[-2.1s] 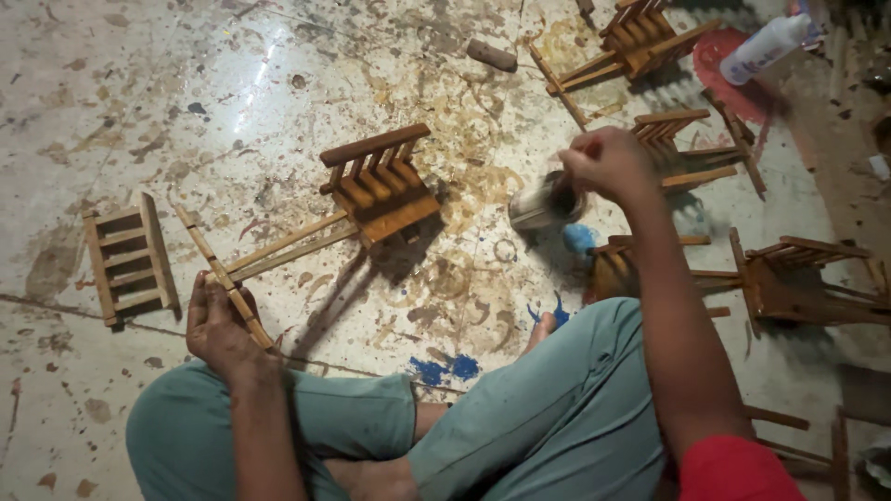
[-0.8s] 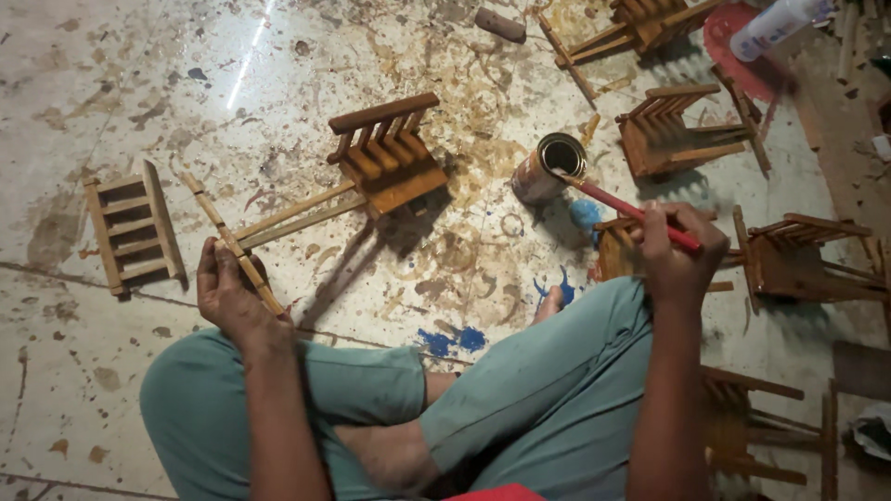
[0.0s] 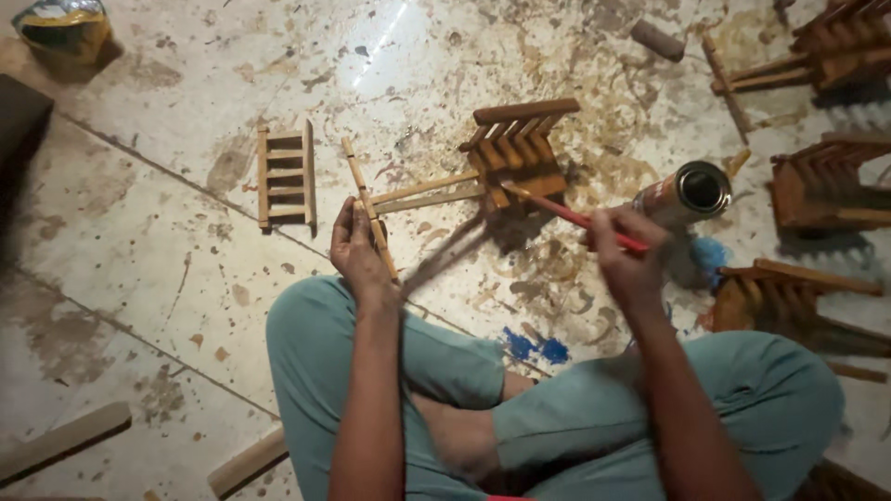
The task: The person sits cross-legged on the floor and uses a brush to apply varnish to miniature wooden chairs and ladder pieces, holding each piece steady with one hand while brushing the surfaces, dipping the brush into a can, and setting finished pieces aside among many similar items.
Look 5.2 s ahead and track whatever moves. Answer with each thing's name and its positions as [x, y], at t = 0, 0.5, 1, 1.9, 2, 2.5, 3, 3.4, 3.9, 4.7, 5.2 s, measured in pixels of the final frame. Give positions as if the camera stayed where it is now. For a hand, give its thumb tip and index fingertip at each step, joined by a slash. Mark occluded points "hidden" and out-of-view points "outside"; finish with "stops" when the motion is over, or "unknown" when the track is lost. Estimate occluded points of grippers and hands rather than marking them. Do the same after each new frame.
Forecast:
red-handled paintbrush: [574, 217] [583, 180] [601, 176] [601, 198] [618, 182] [590, 184] [558, 169] [553, 160] [565, 166] [574, 188] [517, 229]
miniature wooden chair-like cart with long shaft and crossbar: [494, 170] [497, 168] [494, 172] [484, 164] [483, 163] [474, 155] [472, 158] [474, 162] [476, 157] [493, 163] [486, 160]
left hand: [359, 210]/[354, 199] [357, 214]/[351, 201] [354, 216]/[349, 204] [342, 199]/[339, 189] [339, 193]/[337, 183] [335, 177]/[335, 166] [352, 173]/[347, 178] [364, 174]/[354, 181] [323, 155]/[326, 163] [343, 164]/[357, 166] [327, 166]/[339, 172]
right hand: [603, 210]/[593, 222] [613, 175]/[598, 190] [630, 174]/[615, 190] [628, 181]/[616, 190] [635, 173]/[623, 176] [604, 171]/[599, 171] [575, 172]/[570, 164] [573, 152]/[568, 153] [593, 163]/[579, 164] [609, 191]/[598, 185] [534, 247]/[534, 234]

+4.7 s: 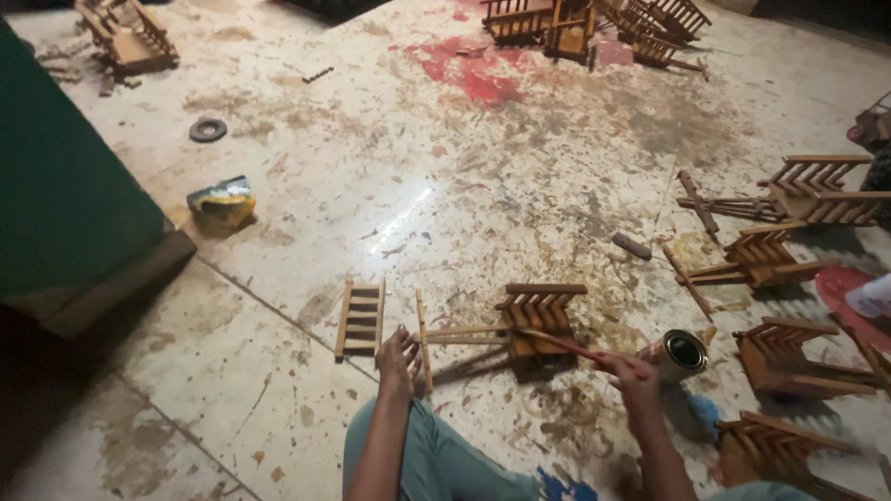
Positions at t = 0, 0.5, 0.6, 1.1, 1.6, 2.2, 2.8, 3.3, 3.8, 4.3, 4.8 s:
red-handled paintbrush: [582, 352] [540, 382] [550, 376] [555, 386] [628, 384] [574, 348] [559, 350] [556, 346] [546, 346] [559, 352] [559, 340]
left hand: [401, 318]/[408, 321] [386, 319]/[391, 324] [384, 319]/[389, 325] [380, 321]/[388, 321] [390, 319]/[392, 326] [395, 318]/[397, 325] [396, 319]/[401, 324] [412, 321]/[412, 318] [419, 322]/[419, 317] stops
right hand: [610, 356]/[601, 352] [555, 399]/[554, 387] [565, 394]/[561, 384] [569, 402]/[568, 393] [631, 387]/[624, 378] [585, 353]/[581, 346] [570, 360]/[568, 349] [553, 362]/[553, 352] [546, 367]/[546, 355] [561, 368]/[562, 359] [556, 365]/[557, 354]

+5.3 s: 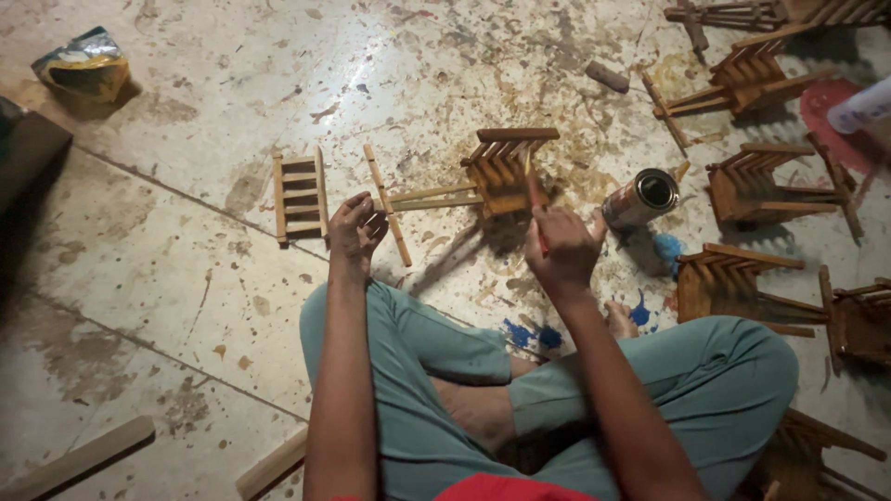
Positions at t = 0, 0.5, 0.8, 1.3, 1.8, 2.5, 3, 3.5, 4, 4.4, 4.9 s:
red-handled paintbrush: [536, 199] [540, 198] [539, 189] [533, 196] [549, 195] [543, 200] [547, 203] [530, 231] [581, 206] [596, 205] [532, 248]
miniature wooden chair-like cart with long shaft and crossbar: [484, 181] [485, 182] [484, 182] [486, 180] [487, 181] [486, 181] [485, 181] [481, 185] [493, 186] [335, 160] [104, 283]
left hand: [370, 194]/[367, 187] [369, 194]/[368, 187] [370, 194]/[367, 187] [370, 193]/[368, 186] [369, 193]/[367, 185] [368, 196]/[366, 189] [369, 196]/[367, 188] [372, 193]/[368, 201] [421, 208]/[428, 219] [243, 256]/[263, 249] [124, 351]/[157, 332]
right hand: [533, 226]/[535, 214] [539, 219]/[539, 204] [533, 220]/[535, 208] [530, 220]/[534, 208] [545, 212]/[548, 204] [544, 218]/[546, 206] [552, 223]/[552, 211] [544, 249]/[541, 236] [629, 236]/[620, 224] [645, 234]/[631, 221] [567, 253]/[554, 248]

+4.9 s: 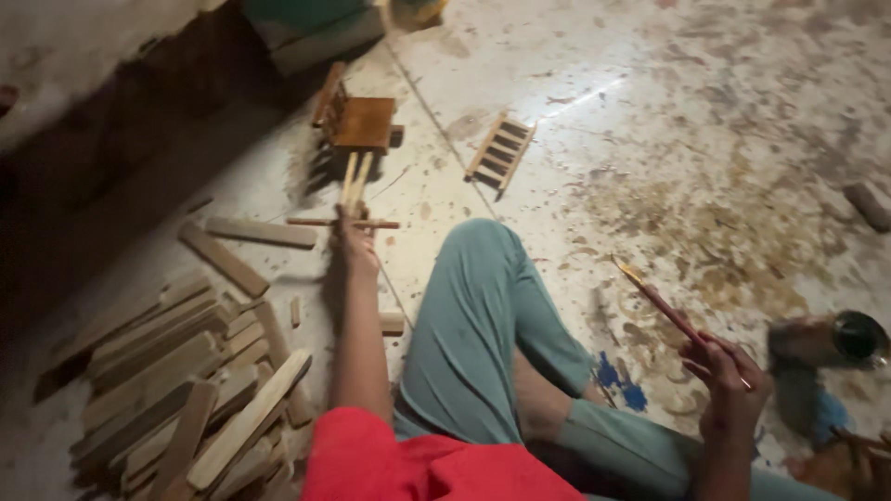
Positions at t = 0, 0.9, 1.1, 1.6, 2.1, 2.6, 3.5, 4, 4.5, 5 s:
red-handled paintbrush: [678, 320] [677, 312] [645, 299] [857, 373] outside outside outside [762, 390] [715, 392] [683, 398]
miniature wooden chair-like cart with long shaft and crossbar: [354, 139] [521, 213] stops
small wooden ladder piece: [500, 152] [500, 152] [507, 154] [612, 182] [668, 281] [671, 290] [676, 292] stops
left hand: [335, 189]/[356, 192] [530, 181]/[485, 117] [515, 193]/[484, 124] [569, 183]/[579, 192] [630, 235]/[645, 274] [637, 244]/[649, 289] [642, 255]/[628, 274] [648, 267]/[628, 266] stops
right hand: [714, 346]/[702, 334] [734, 355]/[705, 331] [727, 352]/[706, 317] outside outside outside outside [749, 369]/[735, 366] [704, 364]/[696, 358] [694, 367]/[689, 363]

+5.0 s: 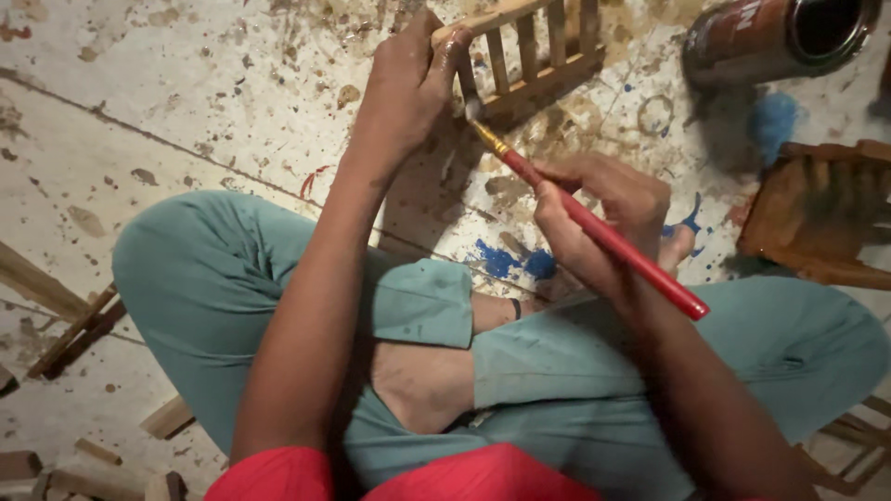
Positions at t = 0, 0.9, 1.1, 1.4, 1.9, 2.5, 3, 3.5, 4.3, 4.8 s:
red-handled paintbrush: [585, 216] [572, 222] [677, 137] [545, 234] [579, 176] [729, 94] [821, 109] outside [798, 89] [800, 105]
small wooden ladder piece: [526, 50] [523, 39] [522, 42] [517, 34] [511, 37] [517, 24] [519, 27] [541, 22] [575, 33] [583, 35]
left hand: [460, 32]/[435, 40] [450, 28]/[432, 36] [449, 32]/[432, 40] [445, 29]/[428, 36] [440, 33]/[426, 41] [452, 41]/[431, 51] [452, 40]/[431, 57] [481, 63]/[450, 55] [509, 98]/[485, 62] [509, 101]/[488, 65]
right hand: [584, 163]/[576, 160] [565, 186]/[558, 169] [641, 106]/[628, 100] [545, 187]/[538, 174] [567, 133]/[558, 119] [678, 47]/[664, 37] [816, 72]/[811, 55] outside/[873, 41] [770, 41]/[733, 47] [719, 77]/[726, 58]

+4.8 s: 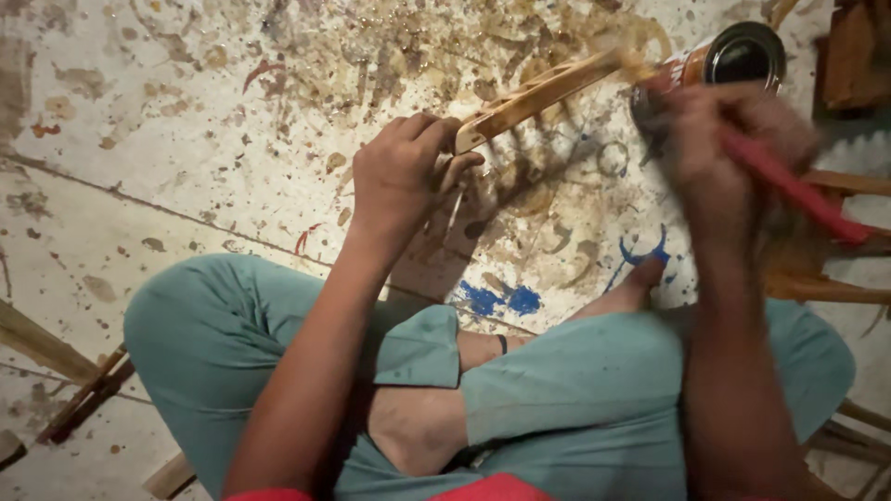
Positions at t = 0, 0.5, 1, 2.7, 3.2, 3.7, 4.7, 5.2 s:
red-handled paintbrush: [738, 146] [726, 150] [589, 230] [582, 308] [561, 337] [582, 331] [596, 232] [574, 231]
small wooden ladder piece: [537, 100] [535, 90] [524, 83] hidden hidden hidden [523, 78] [526, 67]
right hand: [663, 126]/[669, 109] [645, 122]/[638, 114] [582, 170]/[575, 150] [529, 344]/[532, 324] [528, 354]/[530, 336] [570, 342]/[573, 324] [577, 190]/[565, 171] [567, 196]/[560, 176]

